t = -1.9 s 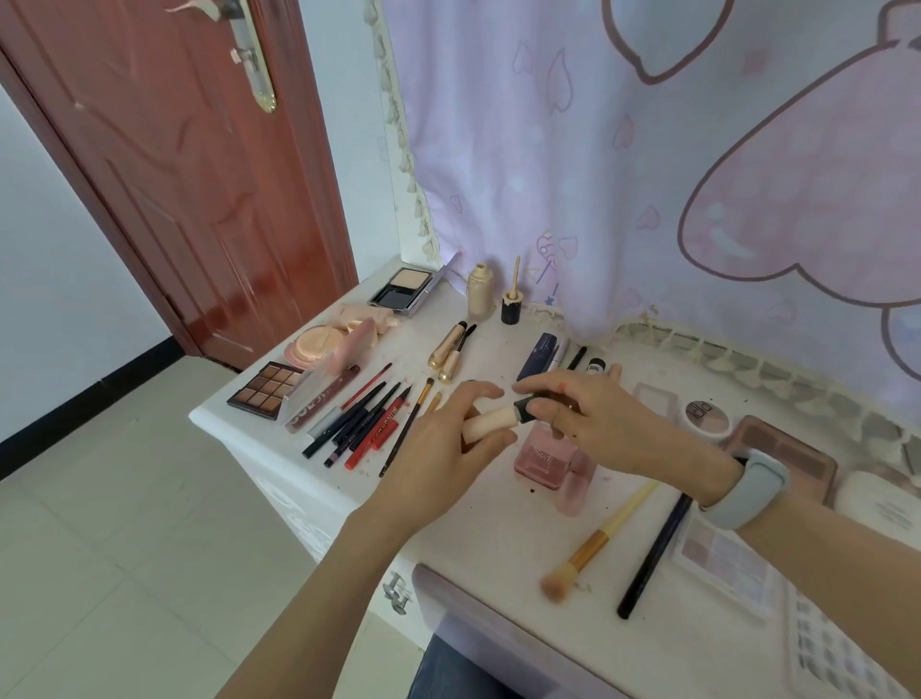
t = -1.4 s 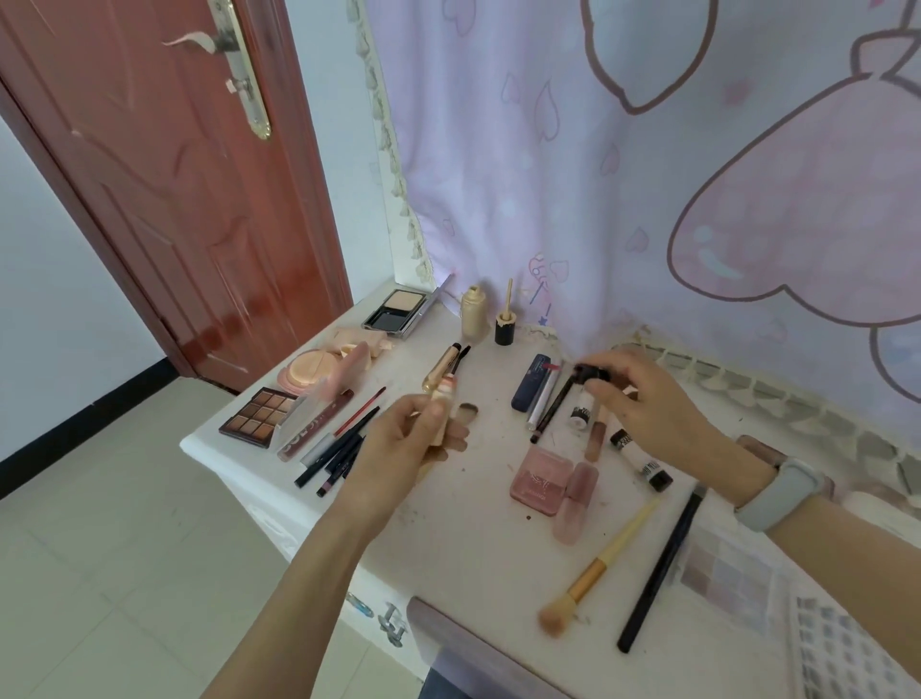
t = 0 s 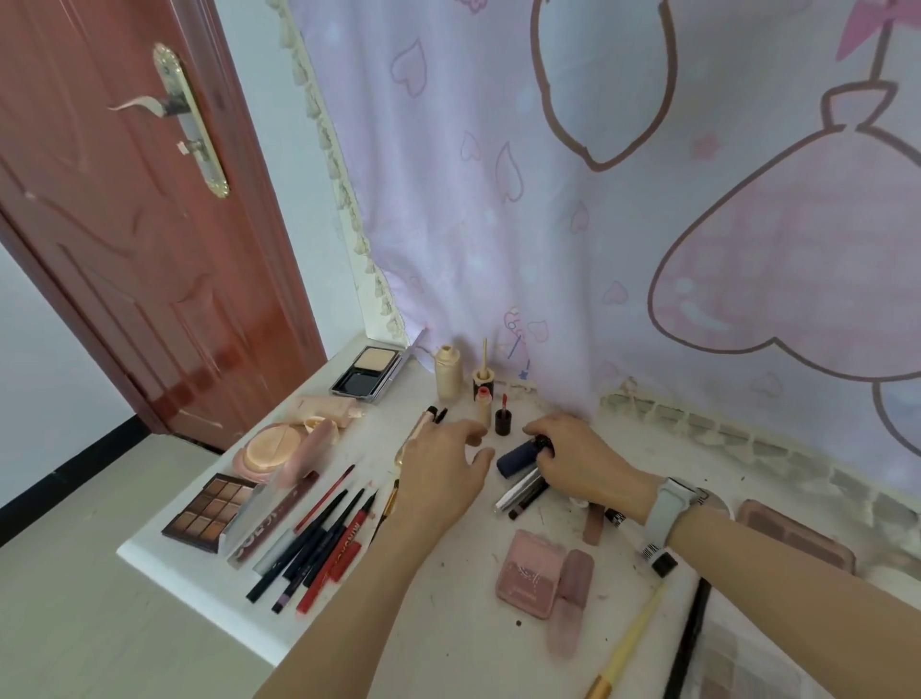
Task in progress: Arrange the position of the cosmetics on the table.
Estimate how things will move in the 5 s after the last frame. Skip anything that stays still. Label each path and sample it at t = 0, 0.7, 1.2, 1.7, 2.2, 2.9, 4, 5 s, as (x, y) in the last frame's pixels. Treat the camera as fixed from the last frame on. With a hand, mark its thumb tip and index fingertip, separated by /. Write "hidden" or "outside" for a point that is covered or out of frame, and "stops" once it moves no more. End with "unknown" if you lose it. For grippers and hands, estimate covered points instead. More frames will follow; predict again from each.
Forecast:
navy lipstick: (515, 460) (512, 466) (502, 492) (466, 483) (460, 431) (475, 430) (477, 441) (477, 441)
navy lipstick cap: (538, 444) (550, 461) (538, 480) (571, 444) (530, 428) (500, 445) stops
silver mascara tube: (517, 490) (517, 490) (517, 490) (517, 490) (517, 490) (517, 490) (548, 515) (441, 453)
left hand: (487, 439)/(483, 416) (514, 463)/(505, 447) (518, 491)/(506, 489) (490, 481)/(474, 487) (464, 428)/(473, 421) (475, 432)/(464, 402) (515, 495)/(521, 500) (475, 469)/(489, 466)
right hand: (544, 446)/(522, 425) (543, 429)/(536, 458) (527, 438)/(535, 455) (569, 408)/(570, 424) (523, 429)/(522, 419) (511, 442)/(518, 427) (575, 444)/(565, 449) (517, 469)/(497, 497)

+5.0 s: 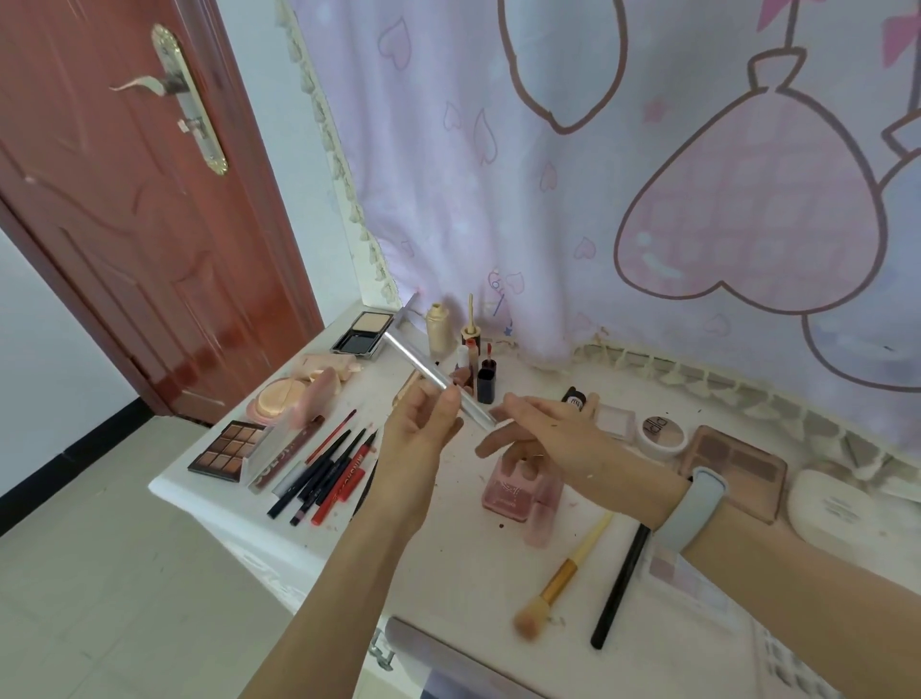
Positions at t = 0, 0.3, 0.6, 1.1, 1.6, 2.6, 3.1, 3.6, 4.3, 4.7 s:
silver mascara tube: (430, 370) (444, 391) (461, 399) (454, 389) (466, 436) (454, 382) stops
mascara wand with silver handle: hidden (508, 393) (531, 375) (526, 366) (541, 389) (483, 400) stops
pink square blush compact: (509, 491) (509, 491) (509, 491) (509, 491) (509, 491) (509, 491) (509, 491) (484, 460) (465, 480) (469, 497)
left hand: (460, 390)/(473, 390) (448, 399)/(450, 382) (447, 405)/(455, 393) (416, 378)/(418, 396) (443, 445)/(462, 458) (458, 396)/(460, 392) (446, 405)/(438, 383) (451, 453)/(469, 450) (462, 466)/(460, 455) (459, 477)/(466, 470)
right hand: (497, 394)/(480, 421) (519, 374)/(509, 385) (546, 363)/(549, 358) (547, 353)/(546, 345) (554, 388)/(539, 383) (478, 403)/(480, 402) (483, 435)/(491, 410) (470, 485)/(469, 399) (485, 498)/(461, 465) (504, 469)/(477, 456)

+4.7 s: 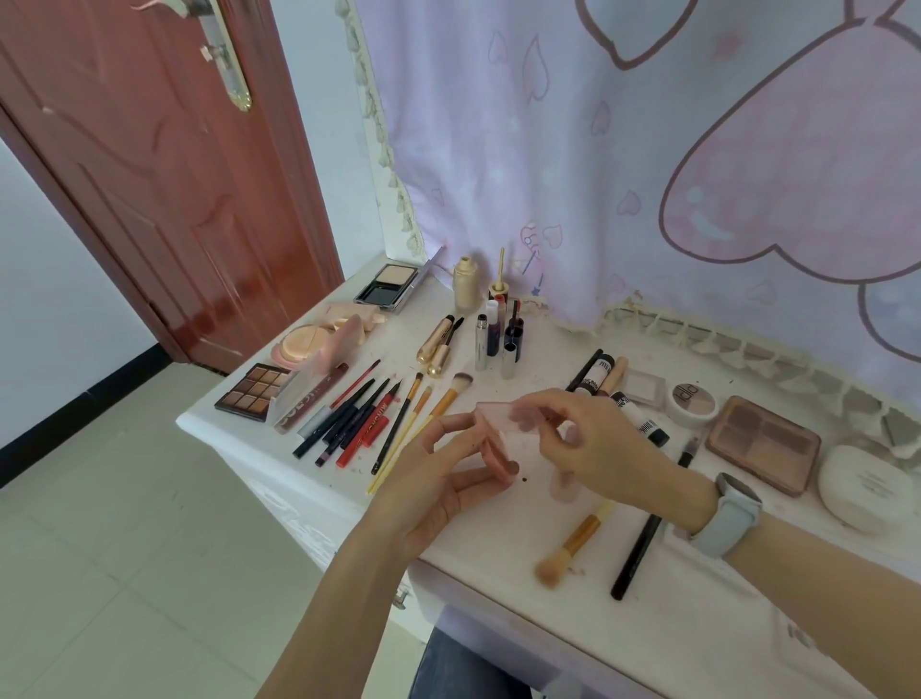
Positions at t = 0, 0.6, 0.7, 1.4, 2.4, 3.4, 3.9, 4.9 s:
pink square blush compact: (497, 448) (473, 446) (473, 446) (468, 442) stops
black eyeliner pencil: (584, 370) (584, 370) (584, 370) (556, 404) (566, 440) (503, 444) (519, 425) (502, 443)
short black eyeliner cap: hidden hidden hidden hidden hidden (458, 470) (506, 453) hidden
frosted pink lip gloss bottle: (564, 486) (564, 486) (564, 486) (564, 486) (564, 486) (559, 484) (557, 483) (551, 435)
pink lip gloss cap with applicator: (574, 448) (574, 448) (574, 448) (574, 448) (574, 448) hidden hidden (588, 429)
left hand: (488, 428)/(493, 422) (489, 457)/(453, 409) (485, 454)/(451, 410) (477, 461)/(445, 424) (540, 465)/(540, 459) (466, 469)/(472, 454) (511, 466)/(505, 449) (548, 449)/(548, 418)
right hand: (532, 424)/(505, 410) (493, 378)/(487, 384) (490, 377)/(484, 383) (554, 394)/(534, 393) (576, 412)/(570, 420) (533, 472)/(526, 442) (544, 493)/(538, 425) (589, 403)/(578, 434)

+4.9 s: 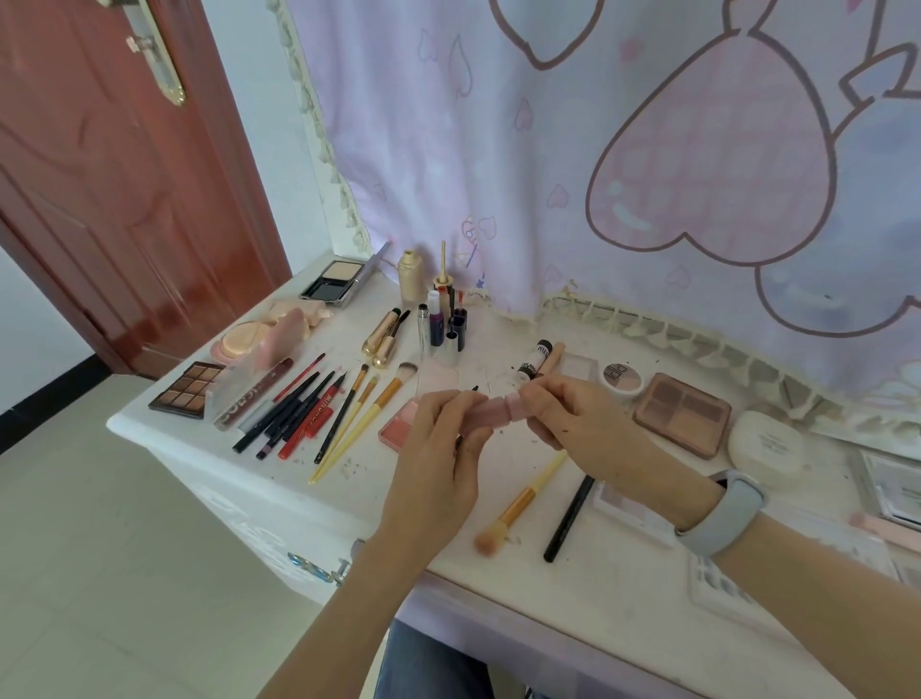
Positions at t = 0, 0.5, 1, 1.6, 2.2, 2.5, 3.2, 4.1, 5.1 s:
mascara wand with silver handle: (450, 346) (450, 346) (450, 346) (450, 346) hidden hidden hidden hidden (435, 363)
frosted pink lip gloss bottle: (488, 414) (494, 394) (490, 391) (511, 388) (465, 327) (497, 297) (501, 324) (514, 313) (514, 313)
pink lip gloss cap with applicator: (520, 405) (534, 386) (528, 388) (544, 375) (607, 285) (550, 306) (538, 325) (531, 331) (529, 324)
left hand: (482, 425)/(483, 397) (475, 373)/(490, 379) (468, 375)/(481, 379) (536, 392)/(522, 398) (471, 314)/(478, 349) (504, 306)/(503, 303) (507, 323)/(509, 316) (504, 316)/(507, 297) (398, 342)/(404, 337)
right hand: (518, 380)/(511, 411) (532, 391)/(515, 374) (515, 382)/(503, 365) (544, 378)/(527, 358) (595, 295)/(591, 278) (542, 309)/(542, 303) (529, 332)/(529, 325) (526, 330)/(527, 327) (440, 345)/(456, 364)

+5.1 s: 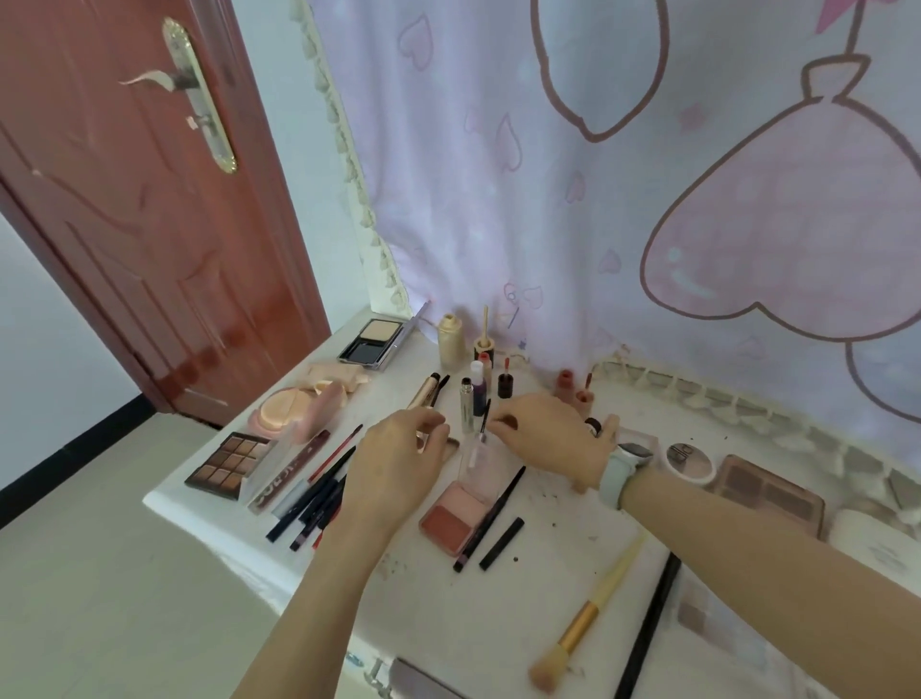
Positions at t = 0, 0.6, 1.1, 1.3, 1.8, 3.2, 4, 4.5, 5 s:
mascara wand with silver handle: (479, 440) (494, 430) (507, 416) (501, 415) stops
black-and-white lip tint bottle: (591, 427) (591, 427) (591, 427) (591, 427) (591, 427) (591, 427) (591, 427) (561, 455) (577, 528)
left hand: (440, 420)/(446, 412) (441, 459)/(450, 442) (512, 564)/(516, 533) (538, 586)/(551, 560) (524, 611)/(552, 580) (539, 612)/(553, 598) (541, 612)/(555, 596) (539, 611)/(555, 593) (524, 581)/(530, 534)
right hand: (483, 418)/(500, 439) (490, 430)/(519, 429) (505, 415)/(510, 418) (502, 412)/(513, 420) (498, 407)/(498, 401) (523, 403)/(511, 371) (582, 465)/(574, 446) (564, 460)/(556, 427) (573, 513)/(570, 506)

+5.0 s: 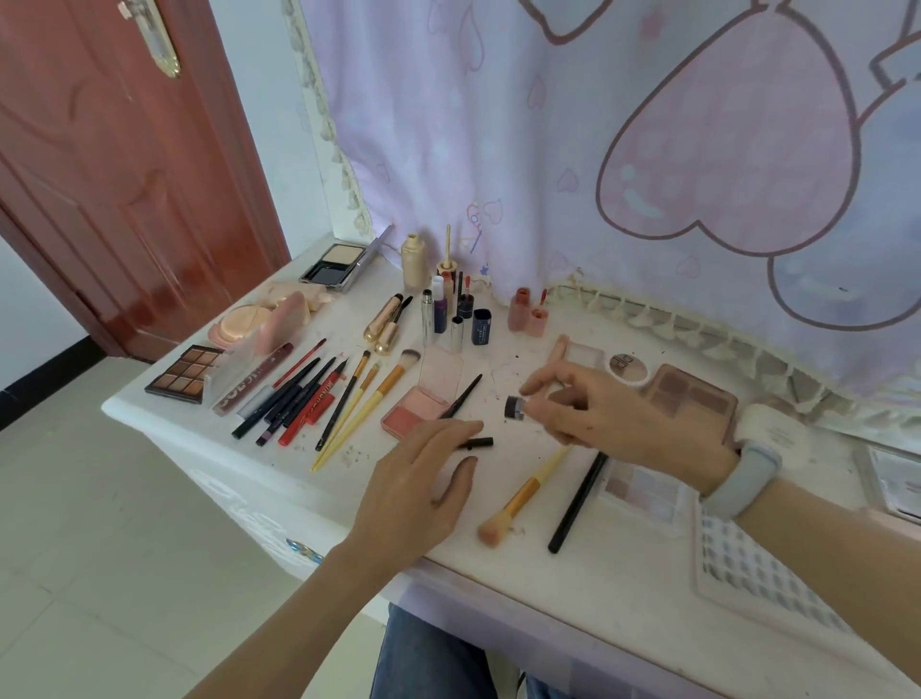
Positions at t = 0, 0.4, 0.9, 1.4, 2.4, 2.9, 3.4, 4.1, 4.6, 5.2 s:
black-and-white lip tint bottle: (522, 409) (535, 412) (525, 403) (521, 392) (529, 323) (514, 338) (515, 344) (515, 344) (515, 344) hidden
black lip tint cap with applicator: hidden hidden hidden (558, 377) (591, 312) (544, 341) stops
slim peach lip gloss tube: (557, 353) (557, 353) (557, 353) (557, 353) (557, 353) (557, 353) (610, 340) (660, 318) (655, 320) (611, 363)
left hand: (474, 457)/(482, 421) (537, 420)/(515, 404) (531, 404)/(505, 437) (538, 397)/(534, 361) (541, 308)/(539, 312) (517, 323)/(515, 328) (550, 366)/(531, 362) (545, 332)/(549, 320) (485, 292)/(484, 269) (515, 320)/(509, 282)
right hand: (520, 400)/(518, 396) (540, 355)/(536, 390) (544, 363)/(529, 354) (548, 360)/(535, 372) (579, 307)/(581, 306) (538, 338)/(535, 332) (584, 338)/(572, 332) (615, 331)/(592, 327) (583, 361)/(568, 350) (581, 341)/(579, 340)

